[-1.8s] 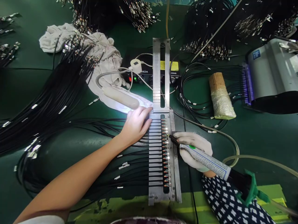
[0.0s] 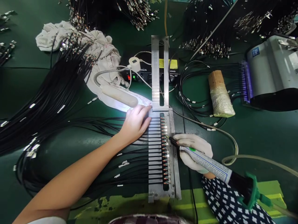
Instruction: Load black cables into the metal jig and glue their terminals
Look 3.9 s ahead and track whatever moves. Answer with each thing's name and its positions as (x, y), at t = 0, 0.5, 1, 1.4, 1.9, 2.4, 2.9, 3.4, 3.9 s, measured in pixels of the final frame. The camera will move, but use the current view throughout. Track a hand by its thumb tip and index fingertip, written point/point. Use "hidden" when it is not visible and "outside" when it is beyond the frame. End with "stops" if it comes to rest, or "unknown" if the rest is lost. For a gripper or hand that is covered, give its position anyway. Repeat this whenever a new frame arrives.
glue dispenser syringe with white label and green cap: (216, 169) (217, 168) (217, 173) (217, 172) (219, 174) (216, 171) (219, 179) stops
right hand: (179, 151)/(177, 145) (181, 149)/(179, 143) (179, 153)/(178, 148) (180, 153)/(178, 148) (180, 156)/(178, 149) (180, 152)/(178, 147) (180, 160)/(178, 153) stops

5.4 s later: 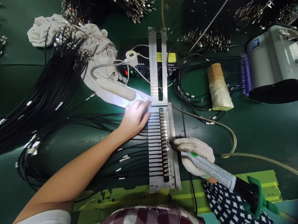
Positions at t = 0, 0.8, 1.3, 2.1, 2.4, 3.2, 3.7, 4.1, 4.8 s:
glue dispenser syringe with white label and green cap: (220, 174) (220, 173) (225, 179) (222, 181) (223, 182) (222, 179) (229, 195) (223, 190) (225, 191)
right hand: (181, 157)/(178, 150) (181, 155)/(179, 149) (184, 159)/(181, 152) (182, 162)/(179, 155) (183, 162)/(180, 157) (183, 161)/(180, 155) (185, 170)/(183, 161) (182, 167)/(179, 159) (183, 169)/(180, 161)

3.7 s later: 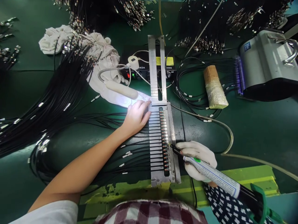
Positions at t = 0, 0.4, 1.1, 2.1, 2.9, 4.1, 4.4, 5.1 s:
glue dispenser syringe with white label and green cap: (223, 181) (217, 178) (219, 179) (225, 185) (221, 183) (225, 195) (222, 192) (223, 192)
right hand: (183, 162)/(181, 154) (181, 160)/(178, 153) (182, 162)/(179, 155) (185, 164)/(182, 157) (183, 165)/(180, 159) (184, 172)/(181, 164) stops

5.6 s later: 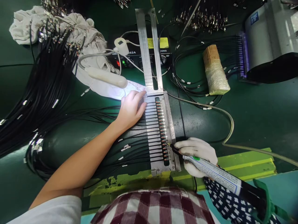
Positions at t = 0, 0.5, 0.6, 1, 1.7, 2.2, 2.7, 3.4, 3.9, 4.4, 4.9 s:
glue dispenser syringe with white label and green cap: (224, 179) (223, 176) (222, 176) (228, 183) (224, 185) (226, 187) (226, 187) (224, 184) (230, 192) (227, 194) (228, 194)
right hand: (183, 160)/(179, 155) (183, 159)/(179, 153) (183, 158)/(179, 152) (186, 163)/(182, 154) (182, 164)/(179, 158) (183, 167)/(180, 160) (183, 166)/(179, 159) (183, 164)/(180, 157) (186, 169)/(182, 161) (183, 170)/(180, 164) (184, 171)/(180, 165)

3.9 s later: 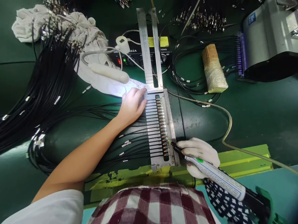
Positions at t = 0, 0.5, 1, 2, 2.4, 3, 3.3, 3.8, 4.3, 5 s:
glue dispenser syringe with white label and green cap: (227, 182) (224, 184) (225, 185) (223, 182) (228, 195) (224, 190) (226, 192) (226, 192) (232, 200) (226, 201)
right hand: (185, 162)/(182, 155) (183, 164)/(180, 158) (183, 165)/(180, 159) (182, 163)/(180, 156) (186, 171)/(182, 163) (184, 168)/(180, 162) (184, 169)/(181, 164) (184, 168)/(181, 163) (188, 176)/(183, 166) (184, 175)/(180, 168)

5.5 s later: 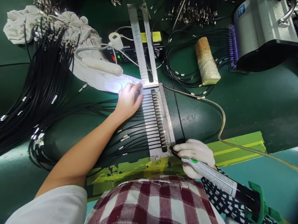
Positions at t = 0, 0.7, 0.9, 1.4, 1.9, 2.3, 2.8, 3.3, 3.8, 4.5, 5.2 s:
glue dispenser syringe with white label and green cap: (221, 182) (221, 182) (221, 181) (220, 178) (223, 189) (222, 187) (222, 188) (223, 188) (221, 186) (223, 187) (232, 138)
left hand: (142, 95)/(142, 85) (142, 95)/(143, 85) (142, 95)/(142, 85) (141, 95)/(142, 85) (141, 95)/(142, 85) (141, 95)/(142, 85) (141, 95)/(142, 85) (141, 95)/(142, 85) (141, 95)/(142, 85) (141, 95)/(142, 85) (154, 95)/(158, 89)
right hand: (181, 164)/(178, 157) (182, 163)/(178, 156) (181, 163)/(178, 156) (180, 161)/(177, 154) (183, 167)/(179, 161) (181, 166)/(178, 159) (182, 167)/(178, 161) (182, 168)/(179, 161) (181, 166)/(178, 159) (184, 167)/(180, 159) (229, 128)/(218, 130)

